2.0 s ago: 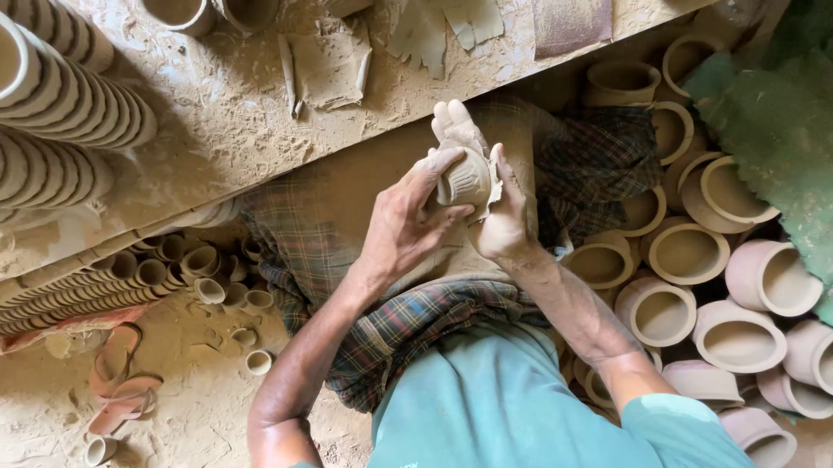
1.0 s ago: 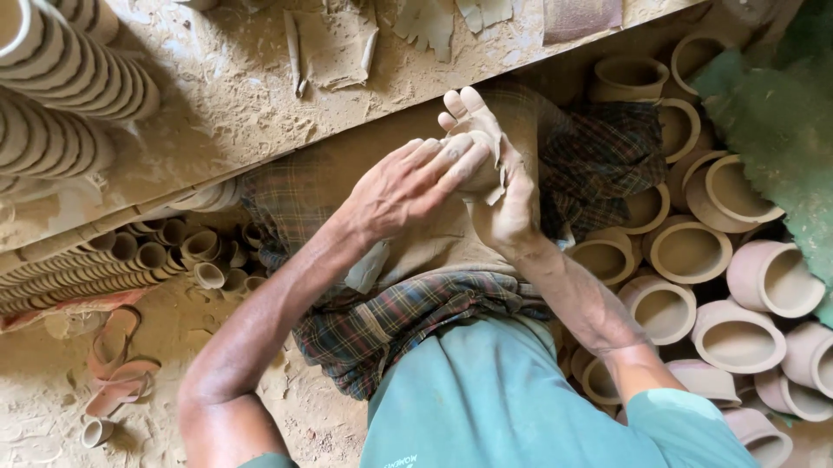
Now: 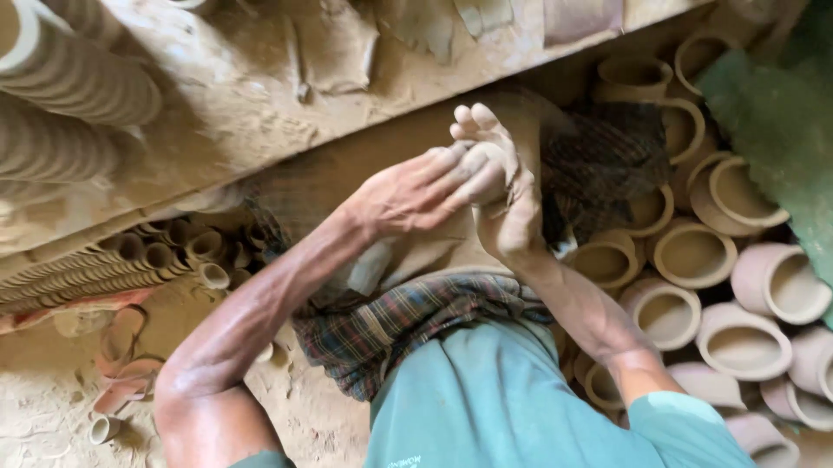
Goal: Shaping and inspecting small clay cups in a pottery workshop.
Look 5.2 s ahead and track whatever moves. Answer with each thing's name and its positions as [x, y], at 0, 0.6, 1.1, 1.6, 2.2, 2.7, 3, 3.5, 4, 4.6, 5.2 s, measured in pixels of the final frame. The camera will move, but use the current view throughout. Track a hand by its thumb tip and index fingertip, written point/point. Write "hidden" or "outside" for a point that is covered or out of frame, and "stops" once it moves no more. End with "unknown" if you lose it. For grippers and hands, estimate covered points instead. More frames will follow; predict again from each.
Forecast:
small ribbed clay cup: [484, 174] [487, 167] [492, 158] [488, 173] [483, 170] [471, 168] [483, 169] [474, 173] [477, 179] [484, 168] [478, 171]
worn piece of sandpaper: [505, 175] [508, 173] [515, 158] [504, 159] [498, 167] [485, 161] [504, 170] [490, 164] [494, 176] [508, 167] [494, 162]
left hand: [453, 204]/[488, 168] [494, 186]/[479, 142] [479, 197]/[489, 144] [461, 213]/[492, 166] [480, 193]/[481, 140] [443, 199]/[486, 172] [485, 183]/[468, 132] [443, 201]/[486, 179] [475, 180]/[483, 166] [470, 178]/[467, 143] [447, 191]/[490, 172]
right hand: [528, 167]/[484, 118] [522, 164]/[492, 102] [533, 137]/[493, 94] [520, 152]/[484, 111] [518, 169]/[501, 111] [508, 148]/[458, 116] [526, 148]/[494, 100] [504, 150]/[456, 124] [497, 183]/[486, 124] [527, 152]/[489, 111] [512, 154]/[465, 118]

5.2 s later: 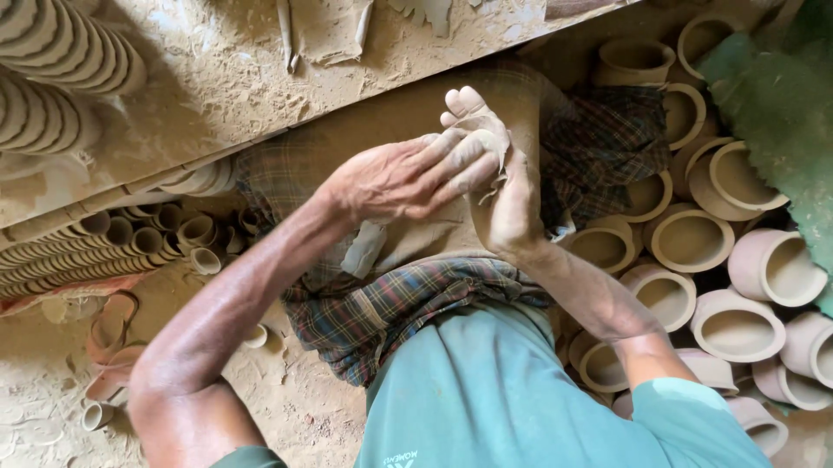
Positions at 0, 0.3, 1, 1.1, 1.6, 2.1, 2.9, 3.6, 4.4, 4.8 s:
small ribbed clay cup: [478, 156] [483, 160] [477, 157] [469, 149] [422, 157] [414, 150] [416, 160] [416, 147] [429, 131] [448, 160]
worn piece of sandpaper: [495, 146] [502, 155] [498, 144] [492, 136] [482, 152] [475, 151] [479, 152] [473, 150] [467, 146] [456, 123]
left hand: [446, 177]/[491, 157] [489, 186]/[480, 130] [422, 167]/[492, 173] [426, 177]/[487, 160] [408, 172]/[425, 140] [420, 174]/[404, 125] [425, 180]/[407, 136] [388, 152]/[422, 147] [433, 169]/[442, 140] [455, 212]/[461, 168]
right hand: [514, 137]/[465, 99] [515, 157]/[500, 95] [512, 130]/[459, 109] [530, 120]/[457, 105] [475, 156]/[482, 101] [501, 128]/[474, 102] [506, 131]/[473, 99] [501, 128]/[468, 97] [489, 131]/[445, 115] [486, 130]/[447, 124]

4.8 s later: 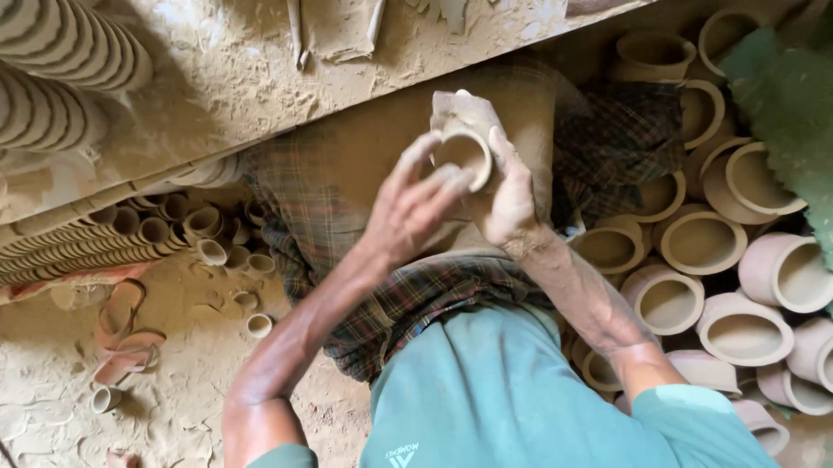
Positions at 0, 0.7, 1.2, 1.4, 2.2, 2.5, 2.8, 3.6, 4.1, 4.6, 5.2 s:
small ribbed clay cup: [461, 160] [427, 175] [398, 165] [405, 165] [410, 148] [409, 155] [423, 146] [435, 122] [425, 124] [436, 137] [449, 131]
worn piece of sandpaper: [471, 122] [490, 139] [501, 147] [501, 146] [472, 143] [458, 134] [448, 171] [469, 153] [460, 152] [470, 155] [488, 161]
left hand: [466, 213]/[475, 170] [409, 183]/[404, 131] [355, 139]/[416, 142] [402, 152]/[415, 141] [403, 131]/[415, 122] [382, 122]/[419, 132] [408, 117]/[433, 131] [424, 103]/[435, 90] [416, 95]/[433, 97] [433, 122]/[445, 107] [432, 104]/[448, 109]
right hand: [502, 131]/[461, 122] [520, 147]/[484, 128] [518, 162]/[495, 129] [511, 149]/[493, 141] [489, 145]/[467, 153] [460, 169]/[445, 138] [421, 210]/[406, 194] [434, 152]/[422, 132] [452, 139]/[415, 152] [470, 124]/[431, 132] [453, 161]/[431, 165]

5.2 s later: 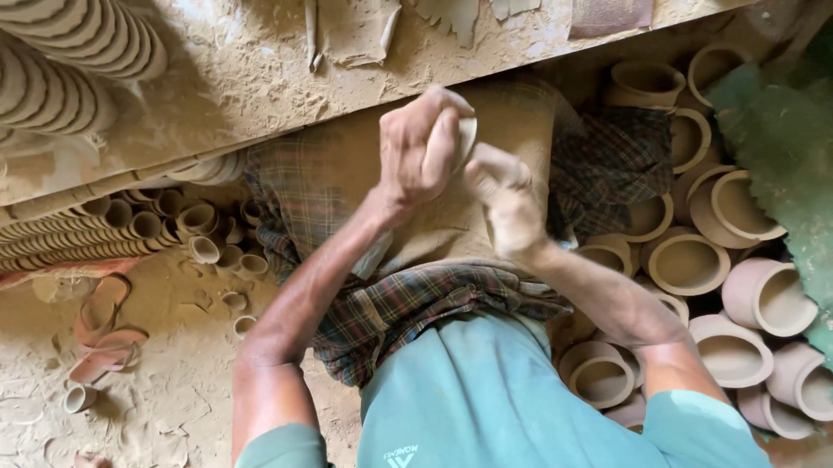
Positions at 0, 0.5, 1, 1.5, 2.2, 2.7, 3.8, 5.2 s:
small ribbed clay cup: [458, 138] [457, 132] [416, 120] [445, 137] [445, 127] [452, 125] [446, 118] [446, 117]
worn piece of sandpaper: [495, 166] [485, 138] [505, 128] [480, 155] [478, 162] [473, 148] [485, 109] [485, 153]
left hand: [444, 112]/[457, 118] [449, 97]/[465, 112] [387, 79]/[422, 94] [438, 122]/[448, 110] [434, 92]/[453, 100] [443, 88]/[461, 103] [438, 76]/[458, 94] [446, 91]/[455, 91]
right hand: [463, 165]/[441, 169] [443, 180]/[440, 162] [501, 131]/[471, 113] [468, 170]/[442, 155] [434, 166]/[430, 164] [433, 184]/[436, 158] [438, 155]/[435, 139] [475, 151]/[435, 133]

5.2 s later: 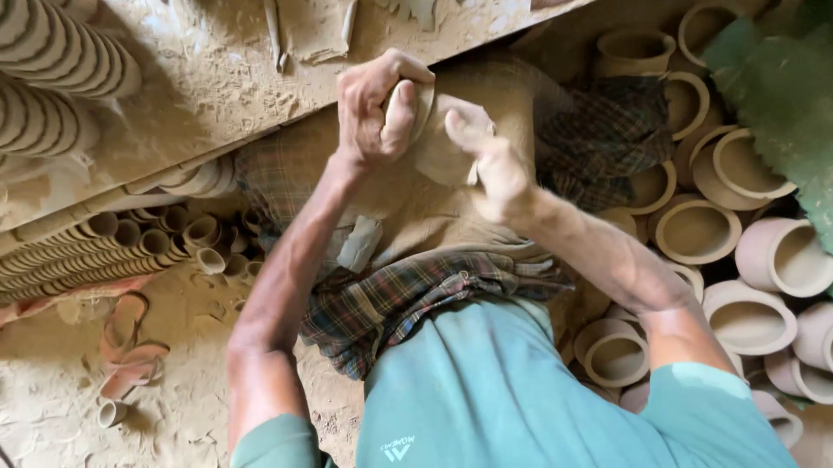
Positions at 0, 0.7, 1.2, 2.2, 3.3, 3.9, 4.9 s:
small ribbed clay cup: [414, 108] [413, 108] [415, 121] [417, 108] [408, 131] [347, 170] hidden
worn piece of sandpaper: [452, 139] [448, 135] [461, 142] [440, 140] [453, 136] [458, 130] [489, 126]
left hand: [409, 82]/[421, 81] [404, 89]/[414, 77] [402, 104]/[424, 89] [401, 67]/[426, 84] [426, 114]/[419, 113] [329, 134]/[352, 140] outside
right hand: [440, 138]/[401, 124] [443, 132]/[417, 125] [441, 124]/[409, 131] [430, 141]/[422, 141] [453, 109]/[418, 104] [453, 140]/[436, 105] [492, 129]/[480, 113]

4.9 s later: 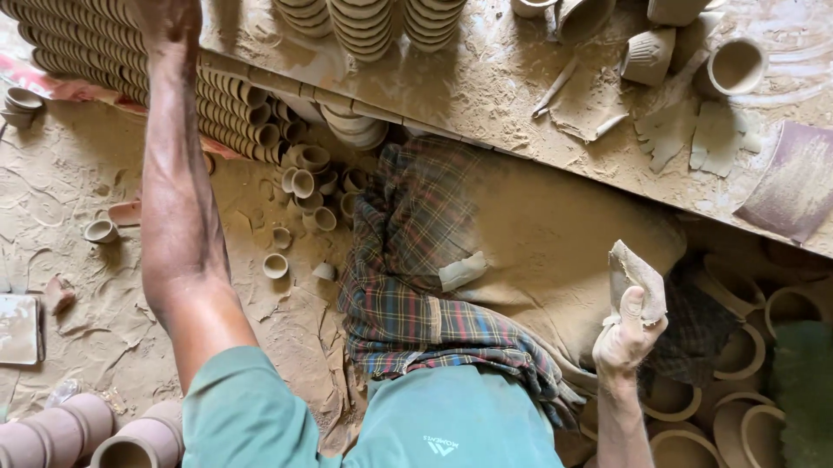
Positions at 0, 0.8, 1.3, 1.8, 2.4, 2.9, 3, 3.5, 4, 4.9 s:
worn piece of sandpaper: [635, 282] [647, 296] [687, 339] [684, 349] [690, 371] [635, 330] [635, 322] [608, 301] [645, 302] [623, 333]
small ribbed clay cup: [534, 5] [588, 45] [622, 70] [681, 205] [663, 278] [593, 289] [582, 277] [594, 281] [630, 290] [638, 332]
left hand: [257, 56]/[231, 47] [549, 32]/outside [565, 50]/[584, 64] [627, 176]/[623, 202] [612, 257]/[608, 274] [562, 309]/[577, 238] [553, 305]/[576, 230] [563, 306]/[608, 252] [592, 310]/[627, 267] [604, 357]/[646, 321]
right hand: [638, 288]/[633, 266] [650, 303]/[640, 273] [697, 347]/[680, 310] [692, 357]/[683, 328] [711, 380]/[689, 341] [660, 340]/[641, 307] [625, 335]/[628, 306] [642, 306]/[612, 268] [711, 322]/[650, 254] [630, 292]/[585, 266]

